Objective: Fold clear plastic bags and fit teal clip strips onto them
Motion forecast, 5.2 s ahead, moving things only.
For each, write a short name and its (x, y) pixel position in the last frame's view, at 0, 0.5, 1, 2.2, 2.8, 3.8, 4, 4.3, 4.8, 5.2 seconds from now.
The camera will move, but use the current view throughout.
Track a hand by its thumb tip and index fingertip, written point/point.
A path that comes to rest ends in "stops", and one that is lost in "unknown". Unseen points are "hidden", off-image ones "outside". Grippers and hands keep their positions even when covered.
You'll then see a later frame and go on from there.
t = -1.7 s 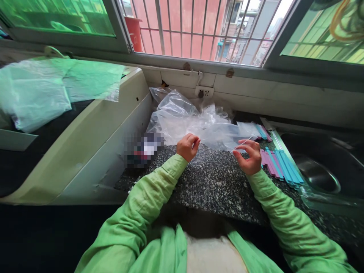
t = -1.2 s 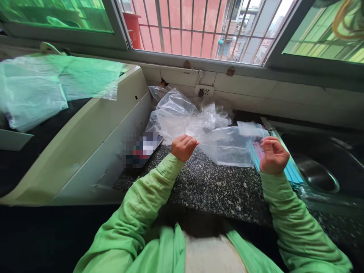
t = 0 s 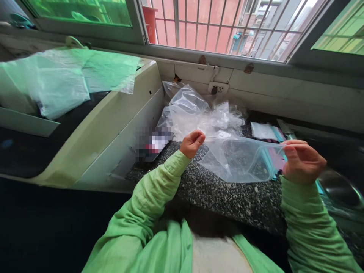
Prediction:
clear plastic zip bag: (241, 159) (240, 164) (238, 163) (249, 155) (251, 154) (237, 147) (237, 147) (235, 137) (258, 140) (263, 141)
left hand: (208, 135)/(203, 141) (206, 134)/(201, 140) (209, 132)/(202, 140) (210, 148)/(212, 147) (212, 152)/(213, 153) (217, 156)/(218, 157) (218, 156)/(218, 157) (219, 152)/(216, 155) (216, 149)/(213, 152) (216, 149)/(213, 152)
right hand: (286, 146)/(284, 149) (281, 144)/(280, 146) (268, 143)/(268, 145) (293, 145)/(290, 147) (288, 142)/(290, 144) (223, 126)/(225, 130) (224, 125)/(227, 131) (235, 121)/(237, 127) (274, 101)/(272, 109) (281, 99)/(279, 107)

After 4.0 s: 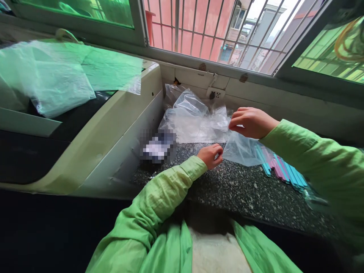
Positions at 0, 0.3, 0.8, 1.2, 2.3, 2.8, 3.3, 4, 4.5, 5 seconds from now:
clear plastic zip bag: (240, 147) (240, 138) (261, 140) (265, 140) (253, 146) (241, 144) (239, 147) (234, 154) (225, 156) (225, 158)
left hand: (222, 156)/(221, 156) (223, 152)/(220, 155) (221, 149)/(217, 152) (220, 149)/(217, 152) (220, 155)/(216, 154) (222, 148)/(222, 152) (227, 152)/(221, 158) (222, 144)/(218, 152) (212, 138)/(209, 145) (212, 137)/(207, 146)
right hand: (230, 127)/(231, 132) (242, 123)/(242, 129) (277, 107)/(274, 113) (283, 106)/(280, 112) (256, 114)/(255, 121) (240, 114)/(239, 121) (236, 117)/(236, 123) (225, 121)/(224, 122) (243, 143)/(243, 142) (241, 141)/(239, 143)

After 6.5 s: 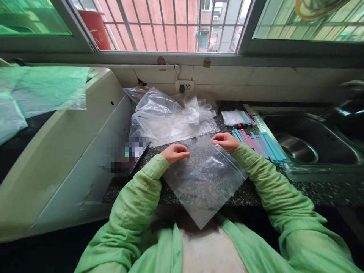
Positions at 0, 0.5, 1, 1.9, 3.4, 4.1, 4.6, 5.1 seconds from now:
clear plastic zip bag: (204, 179) (197, 163) (197, 166) (198, 174) (203, 183) stops
left hand: (192, 154)/(188, 156) (182, 142)/(179, 146) (180, 150)/(176, 154) (182, 140)/(177, 145) (189, 146)/(186, 148) stops
right hand: (211, 142)/(213, 144) (222, 142)/(224, 143) (223, 146)/(225, 147) (220, 146)/(223, 147) (190, 148)/(195, 149) (190, 150)/(193, 152) stops

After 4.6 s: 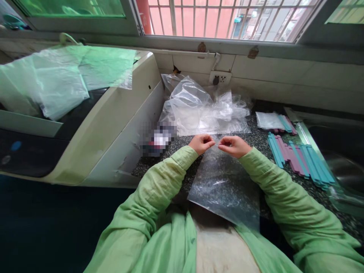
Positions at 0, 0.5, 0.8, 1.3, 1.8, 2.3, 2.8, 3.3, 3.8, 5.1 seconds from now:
clear plastic zip bag: (225, 186) (226, 185) (225, 184) (225, 184) (223, 181) (223, 181) (223, 181) (223, 181) (222, 181) (221, 178)

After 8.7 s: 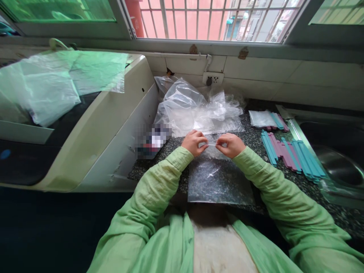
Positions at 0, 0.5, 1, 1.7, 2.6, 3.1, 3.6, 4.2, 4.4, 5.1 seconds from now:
clear plastic zip bag: (219, 172) (219, 174) (218, 172) (217, 172) (213, 171) (213, 171) (211, 170) stops

